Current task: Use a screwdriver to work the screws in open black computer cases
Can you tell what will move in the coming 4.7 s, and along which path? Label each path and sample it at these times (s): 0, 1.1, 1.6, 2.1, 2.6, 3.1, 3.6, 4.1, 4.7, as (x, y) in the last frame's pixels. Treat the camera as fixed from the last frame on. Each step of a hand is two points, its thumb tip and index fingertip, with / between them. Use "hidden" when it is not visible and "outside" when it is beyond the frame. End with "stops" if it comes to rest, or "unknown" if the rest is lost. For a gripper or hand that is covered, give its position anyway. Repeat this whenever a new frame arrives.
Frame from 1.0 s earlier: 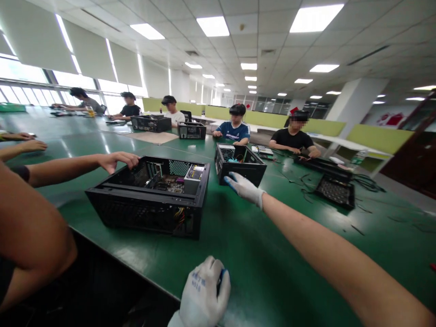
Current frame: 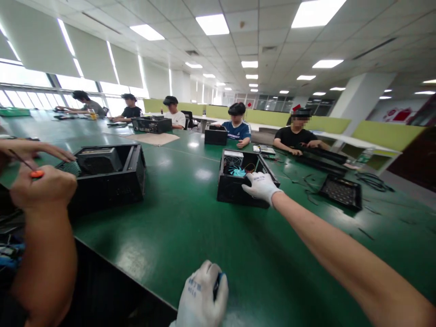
black computer case with green motherboard: (245, 178) (334, 321) outside outside outside outside (274, 297) (270, 314) (268, 318)
turquoise CPU cooler fan: (238, 173) (238, 173) (259, 258) (286, 263) (293, 236) (299, 239) stops
left hand: (221, 275)/(222, 281) outside outside outside outside outside (308, 312)/(302, 283) (277, 291)/(274, 269) (271, 281)/(266, 268)
right hand: (242, 185)/(247, 179) outside (293, 304)/(293, 303) (316, 318)/(319, 313) (306, 253)/(306, 248) (334, 240)/(328, 226) (346, 246)/(336, 248) (335, 248)/(328, 248) (332, 250)/(325, 251)

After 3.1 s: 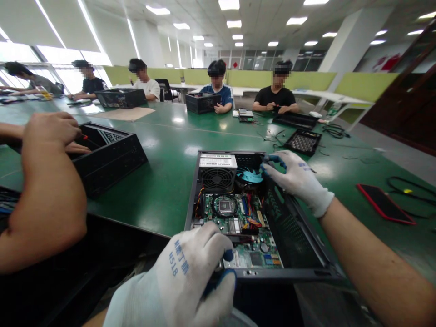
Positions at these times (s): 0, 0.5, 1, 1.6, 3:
black computer case with green motherboard: (245, 216) (241, 219) (240, 227) (238, 228) (239, 231)
left hand: (224, 268)/(234, 253) (235, 209)/(236, 196) (230, 211)/(232, 200) (227, 206)/(226, 200) (229, 209)/(226, 201)
right hand: (263, 166)/(266, 160) (284, 176)/(281, 180) (278, 179)/(276, 182) (276, 180)/(274, 184) (275, 181)/(274, 186)

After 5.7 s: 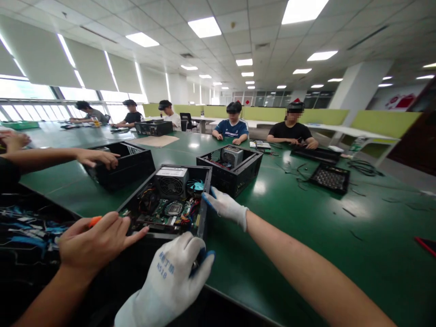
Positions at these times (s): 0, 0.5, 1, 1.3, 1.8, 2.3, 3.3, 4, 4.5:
black computer case with green motherboard: (167, 204) (126, 179) stops
black computer case with dark motherboard: (230, 168) (229, 166) (229, 168) (230, 168) (240, 198) (275, 241) (280, 247) (277, 243) (285, 254)
left hand: (137, 230)/(146, 226) (125, 224)/(139, 231) (187, 251)/(189, 240) (200, 264)/(199, 250) (218, 268)/(217, 251) (251, 263)/(235, 262) (272, 300)/(246, 280) (270, 307)/(248, 292) (269, 308)/(249, 291)
right hand: (204, 189)/(206, 192) (225, 175)/(229, 170) (226, 174)/(229, 170) (229, 176)/(233, 172) (253, 215)/(256, 211) (325, 323)/(322, 310) outside/(348, 317) (344, 321)/(320, 287) (259, 243)/(257, 233)

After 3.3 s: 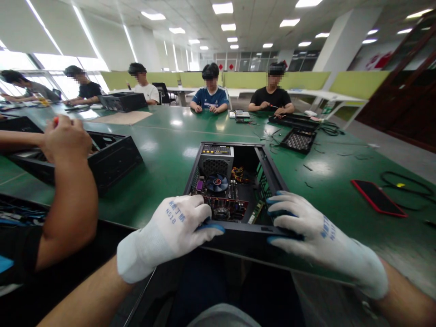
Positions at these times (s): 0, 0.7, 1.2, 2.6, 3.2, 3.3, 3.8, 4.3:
black computer case with dark motherboard: (235, 195) (228, 190) (231, 196) (237, 193) (236, 205) (235, 205) (231, 206) (231, 206)
dark CPU cooler fan with red label: (217, 183) (217, 183) (216, 184) (249, 168) (251, 172) stops
left hand: (219, 231)/(203, 222) (217, 235)/(202, 230) (216, 236)/(203, 229) (216, 236)/(202, 230) (228, 188)/(225, 185) (225, 192)/(224, 186) (216, 197)/(223, 187) (215, 193)/(221, 186)
right hand: (272, 241)/(274, 232) (270, 234)/(258, 216) (225, 198)/(225, 191) (245, 160)/(248, 161) (283, 172)/(280, 174) (280, 174)/(278, 176) (273, 176)/(272, 175) (272, 178)/(271, 177)

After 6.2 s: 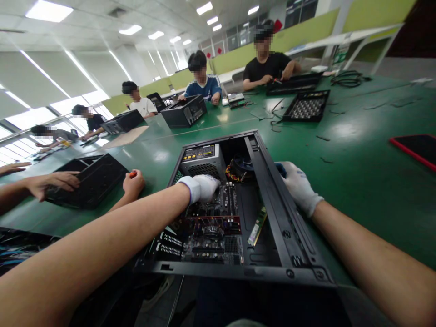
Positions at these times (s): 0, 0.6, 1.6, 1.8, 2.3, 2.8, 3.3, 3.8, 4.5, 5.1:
black computer case with dark motherboard: (228, 211) (228, 212) (231, 211) (231, 210) (232, 209) (221, 212) (168, 194) (89, 191) stops
left hand: (213, 203)/(217, 192) (213, 207)/(215, 195) (212, 204)/(216, 193) (212, 206)/(216, 195) (222, 200)/(221, 185) (207, 175)/(208, 179) (105, 194)/(115, 194) (147, 212)/(151, 204) (234, 196)/(234, 200) (238, 191)/(237, 196)
right hand: (271, 168)/(271, 167) (270, 169)/(270, 168) (269, 170)/(269, 170) (268, 170)/(269, 170) (271, 168)/(266, 171) (279, 197)/(267, 170) (188, 173)/(185, 157) (155, 177)/(162, 171) (242, 172)/(244, 169) (240, 177)/(241, 172)

